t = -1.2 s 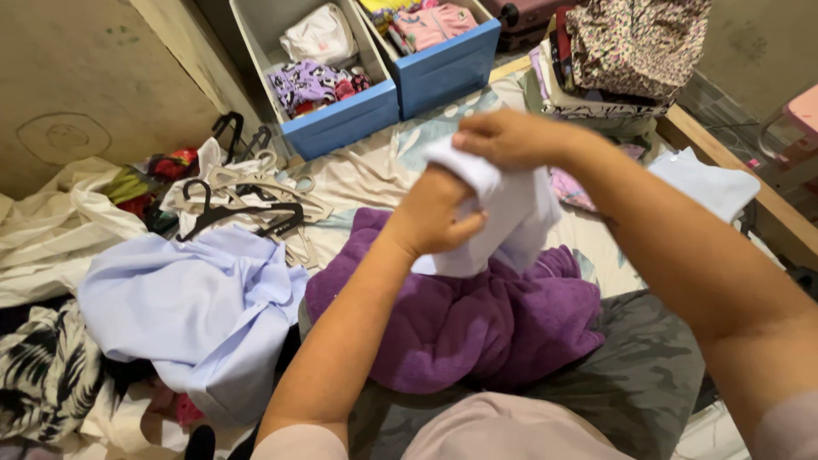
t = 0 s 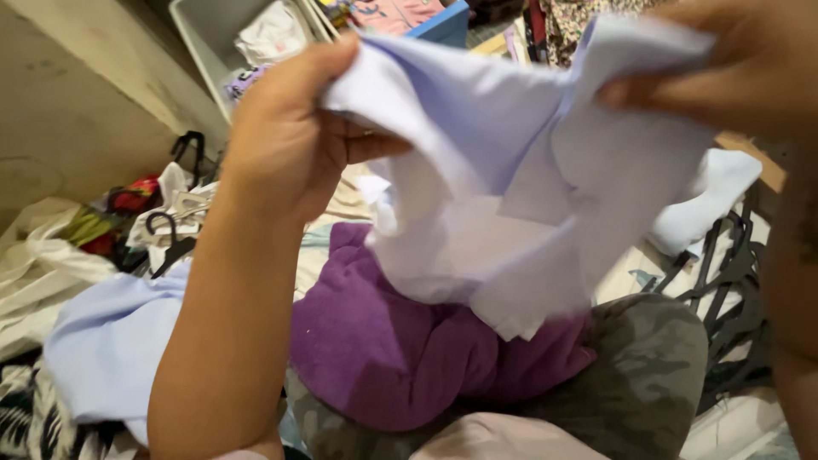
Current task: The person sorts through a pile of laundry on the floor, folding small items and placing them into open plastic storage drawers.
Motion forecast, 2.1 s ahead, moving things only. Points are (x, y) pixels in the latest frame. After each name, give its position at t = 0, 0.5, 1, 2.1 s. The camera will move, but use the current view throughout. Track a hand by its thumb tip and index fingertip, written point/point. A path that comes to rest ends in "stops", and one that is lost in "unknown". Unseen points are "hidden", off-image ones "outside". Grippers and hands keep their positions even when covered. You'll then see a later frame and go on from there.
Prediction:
pale lavender short-sleeved button shirt: (524, 179) (471, 213) (445, 225) (465, 254)
left hand: (341, 35)/(386, 48) (435, 121)/(440, 108) (346, 261)/(321, 283) (456, 341)/(458, 340)
right hand: (576, 102)/(585, 62) (488, 90)/(502, 59) (468, 308)/(459, 281) (508, 337)/(508, 340)

